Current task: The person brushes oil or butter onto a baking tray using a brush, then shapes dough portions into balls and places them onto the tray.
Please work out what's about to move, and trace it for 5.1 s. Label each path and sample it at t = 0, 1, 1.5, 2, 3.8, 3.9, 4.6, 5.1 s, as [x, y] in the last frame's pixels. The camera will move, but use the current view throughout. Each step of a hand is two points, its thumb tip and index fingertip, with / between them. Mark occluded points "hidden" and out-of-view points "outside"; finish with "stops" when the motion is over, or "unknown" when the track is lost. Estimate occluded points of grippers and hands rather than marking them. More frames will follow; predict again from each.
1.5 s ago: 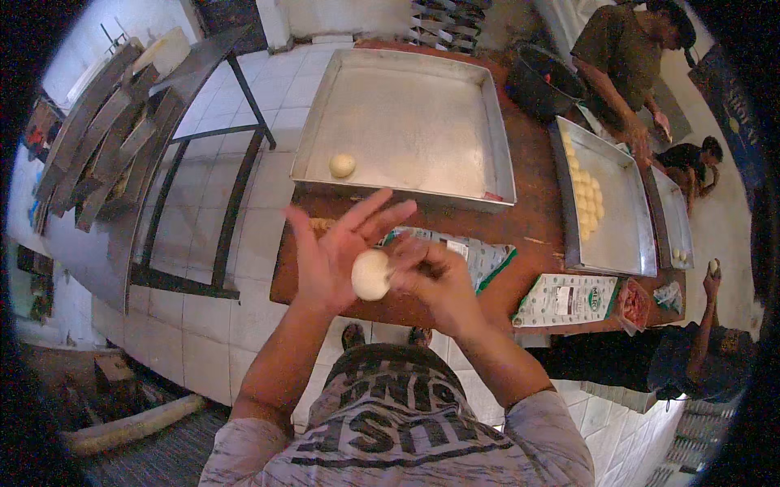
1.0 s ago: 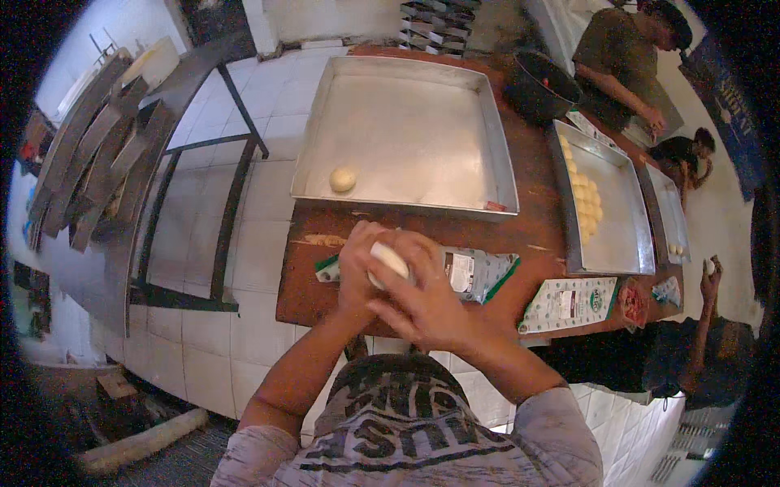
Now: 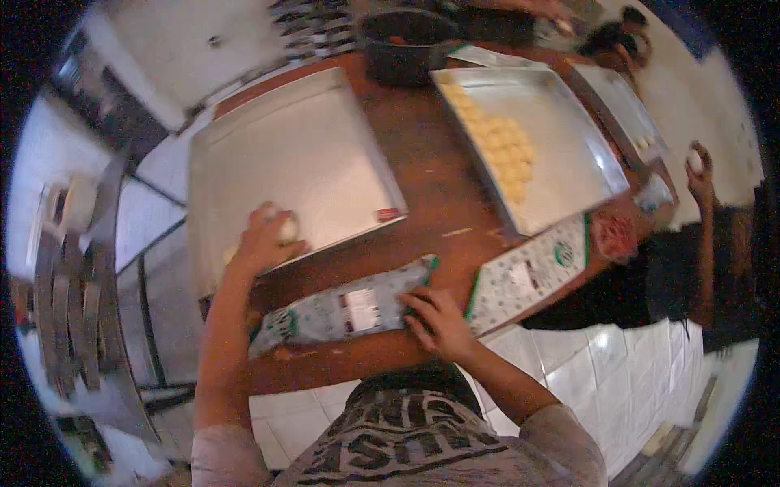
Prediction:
pale dough ball: hidden [444, 210] [272, 392] [242, 359] [313, 377] [313, 371] [276, 351] [303, 247]
left hand: [295, 235]/[291, 210] [473, 229]/[472, 179] [288, 387]/[284, 371] [255, 362]/[248, 346] [305, 349]/[324, 334] [310, 351]/[327, 335] [334, 343]/[310, 311] [299, 251]/[295, 240]
right hand: [412, 320]/[408, 297] [412, 317]/[408, 294] [284, 403]/[280, 395] [286, 338]/[269, 314] [322, 361]/[305, 338] [320, 359]/[305, 332] [307, 336]/[297, 322] [306, 254]/[303, 204]

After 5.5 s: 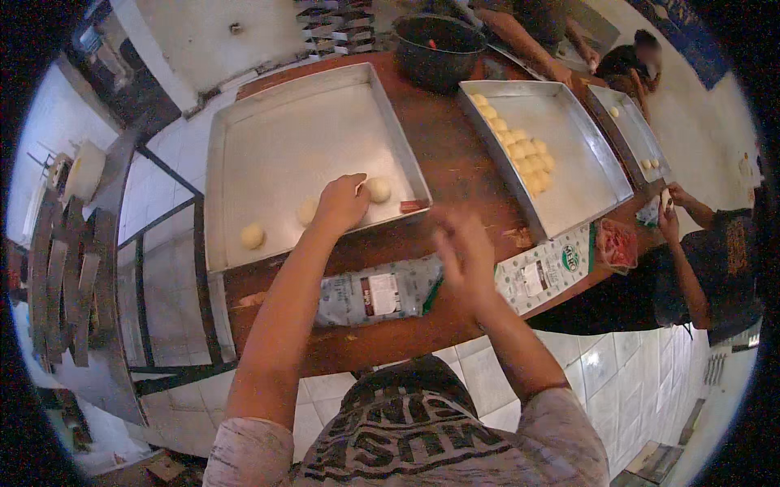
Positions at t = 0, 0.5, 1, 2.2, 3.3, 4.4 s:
pale dough ball: hidden [543, 213] [573, 201] [256, 329] [290, 335] [360, 327]
left hand: [364, 187]/[363, 178] [494, 177]/[494, 166] [574, 199]/[574, 204] [266, 340]/[257, 320] [257, 314]/[280, 305] [343, 303]/[363, 302]
right hand: [435, 238]/[436, 210] [438, 333]/[431, 312] [436, 332]/[434, 309] [297, 317]/[286, 292] [319, 362]/[299, 348] [360, 320]/[350, 298]

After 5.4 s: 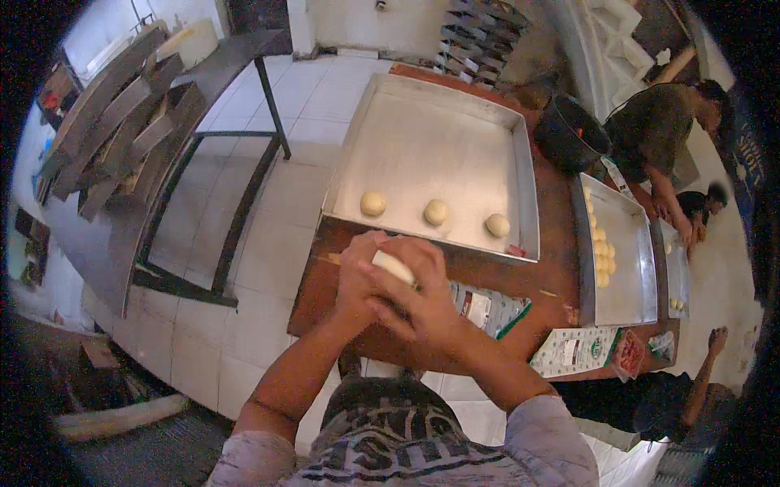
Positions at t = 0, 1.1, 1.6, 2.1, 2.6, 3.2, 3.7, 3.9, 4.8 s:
pale dough ball: [394, 268] hidden [388, 147] stops
pale dough ball: hidden hidden hidden [608, 250] [367, 325] [332, 290] [331, 292] [326, 299] [447, 317]
green and white piping bag of filling: [469, 304] [469, 304] [469, 304] [469, 304] [469, 304] [448, 299] [449, 301] [464, 309] [464, 309]
left hand: [404, 266]/[390, 238] [395, 163]/[403, 139] [585, 299]/[588, 295] [618, 263]/[618, 255] [366, 329]/[362, 310] [341, 306]/[335, 281] [336, 313]/[327, 282] [321, 334]/[311, 285] [437, 291]/[454, 295]
right hand: [386, 290]/[379, 254] [479, 348]/[487, 324] [463, 348]/[470, 332] [481, 341]/[490, 322] [378, 353]/[374, 341] [377, 303]/[384, 278] [379, 301]/[384, 276] [358, 314]/[355, 266] [459, 320]/[459, 302]

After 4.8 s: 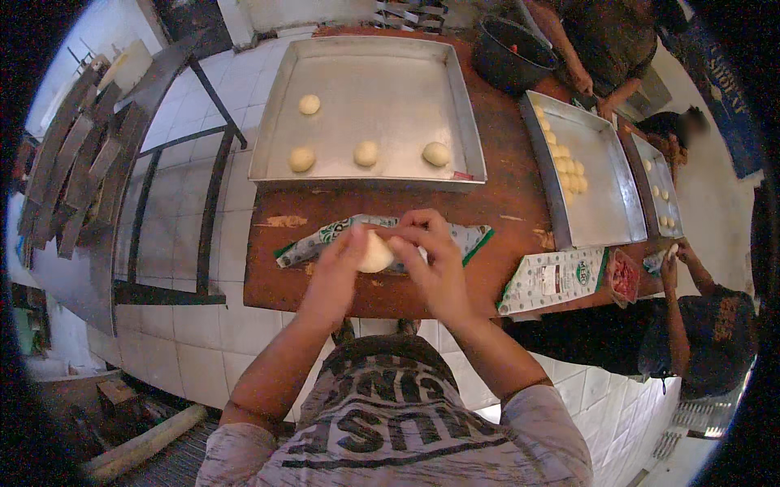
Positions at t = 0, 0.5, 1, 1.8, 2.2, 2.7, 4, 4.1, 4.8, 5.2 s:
pale dough ball: [374, 252] [347, 277] [307, 229] [361, 91] [365, 99] hidden [362, 97] stops
pale dough ball: hidden hidden hidden hidden hidden hidden [266, 276] [266, 280] [270, 259] [281, 255]
left hand: [353, 225]/[381, 228] [349, 229]/[369, 253] [372, 231]/[357, 205] [304, 142]/[303, 126] [355, 111]/[366, 95] [402, 101]/[406, 71] [271, 277]/[267, 262] [271, 280]/[268, 266] [280, 272]/[274, 252] [294, 274]/[284, 248]
right hand: [388, 253]/[383, 234] [373, 277]/[368, 265] [349, 228]/[338, 212] [374, 92]/[385, 72] [445, 293]/[444, 263] [444, 301]/[447, 274] [391, 272]/[383, 257] [373, 278]/[364, 265] [316, 254]/[314, 224] [320, 253]/[314, 230]

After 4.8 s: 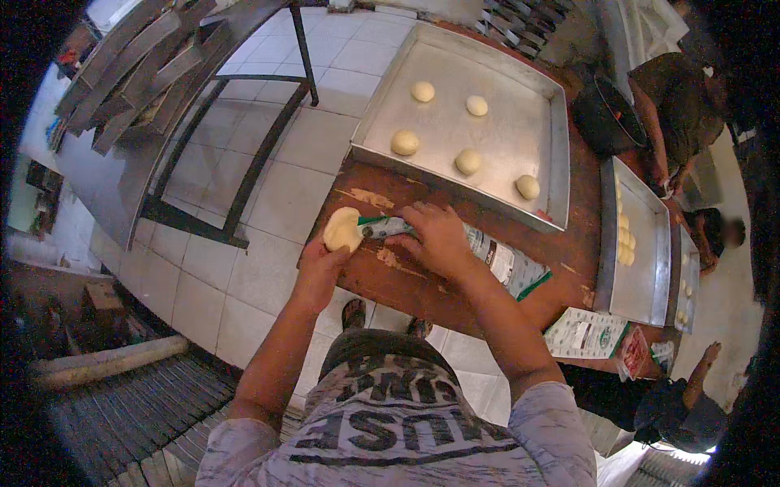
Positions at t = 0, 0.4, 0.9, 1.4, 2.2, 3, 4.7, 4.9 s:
pale dough ball: [342, 230] [355, 230] [366, 242] [433, 272] [421, 279] [472, 230] [527, 132] [527, 132]
green and white piping bag of filling: [467, 250] [466, 250] [495, 257] stops
left hand: [350, 247]/[348, 224] [364, 254]/[360, 224] [370, 277]/[354, 221] [451, 240]/[455, 254] [453, 237]/[460, 264] [501, 239]/[494, 219] [603, 268]/[608, 261] [625, 256]/[630, 251]
right hand: [394, 242]/[400, 212] [398, 242]/[398, 218] [385, 267]/[382, 215] [468, 285]/[477, 258] [464, 301]/[470, 281] [490, 258]/[511, 213] [506, 317]/[515, 294] [508, 310]/[516, 290]

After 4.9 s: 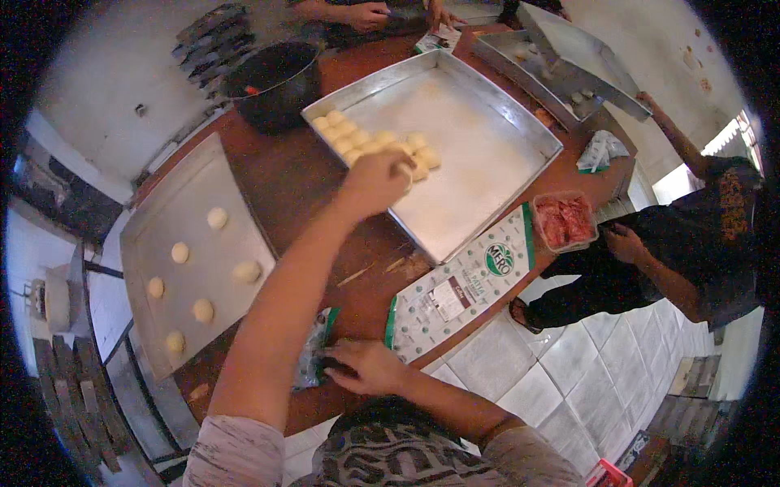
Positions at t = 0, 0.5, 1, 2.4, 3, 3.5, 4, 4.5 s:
pale dough ball: [403, 173] [171, 399] [213, 422] [201, 423] [219, 414] [225, 435] [200, 417] [184, 392]
green and white piping bag of filling: [310, 353] [310, 353] [289, 344] [215, 400] stops
left hand: [400, 182]/[405, 165] [177, 398]/[172, 379] [208, 418]/[204, 411] [215, 431]/[184, 407] [196, 407]/[219, 391] [195, 406]/[229, 402] [222, 411]/[196, 388] [195, 388]/[174, 375]
right hand: [332, 372]/[323, 349] [286, 370]/[267, 342] [239, 397]/[223, 382] [212, 431]/[184, 409] [225, 412]/[214, 402] [241, 435]/[217, 431] [200, 408]/[199, 404] [183, 396]/[159, 386]

